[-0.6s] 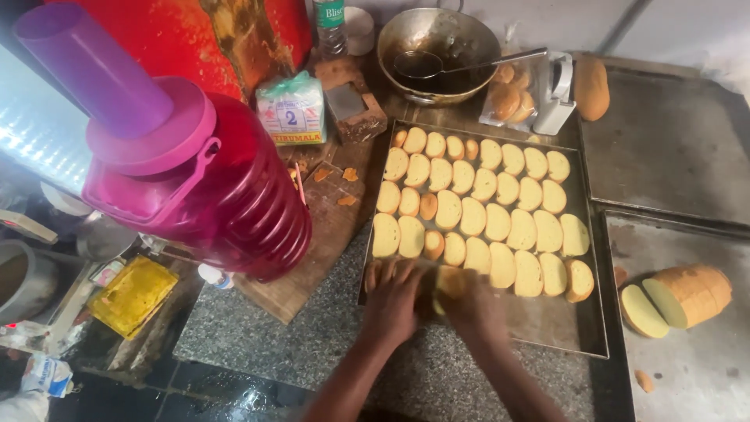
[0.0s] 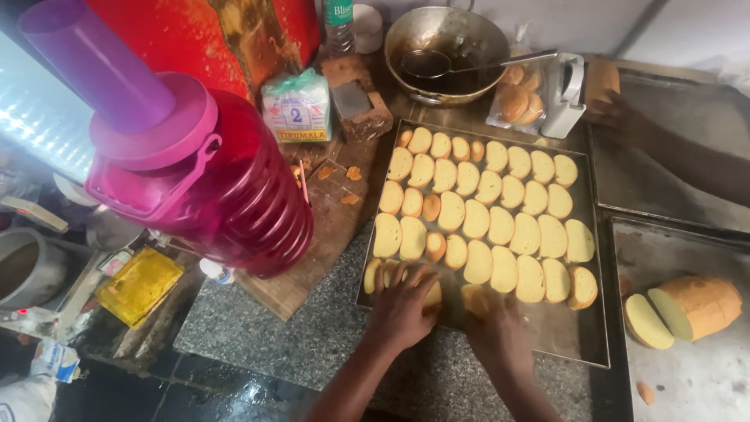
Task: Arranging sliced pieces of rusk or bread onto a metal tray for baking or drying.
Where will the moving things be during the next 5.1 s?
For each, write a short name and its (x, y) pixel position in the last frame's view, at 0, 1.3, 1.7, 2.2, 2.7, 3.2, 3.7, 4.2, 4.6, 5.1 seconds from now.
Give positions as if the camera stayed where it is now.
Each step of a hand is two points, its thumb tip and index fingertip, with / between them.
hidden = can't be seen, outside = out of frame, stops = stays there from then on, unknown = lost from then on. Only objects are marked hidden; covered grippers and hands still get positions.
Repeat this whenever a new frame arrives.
small bunch of rusk slices: (429, 293) (476, 311) (477, 312) (477, 309) (486, 310) (483, 310) (484, 311) hidden hidden hidden
thick stack of yellow bread slices: (662, 316) (662, 316) (660, 306) (677, 301) (556, 323) (544, 316) (532, 305) (559, 313) (564, 317) (653, 332)
left hand: (435, 313)/(436, 274) (483, 330)/(491, 291) (485, 321)/(489, 292) (487, 318)/(491, 290) (507, 321)/(506, 297) (506, 323)/(502, 295) (502, 322)/(501, 292) (528, 328)/(533, 290) (516, 332)/(531, 291) (541, 330)/(549, 304)
right hand: (469, 314)/(483, 293) (556, 306)/(557, 296) (616, 323)/(656, 298) (649, 321)/(689, 292) (562, 322)/(551, 319) (553, 314)/(550, 302) (519, 318)/(545, 288) (551, 324)/(580, 300) (550, 327)/(577, 302) (626, 338)/(662, 327)

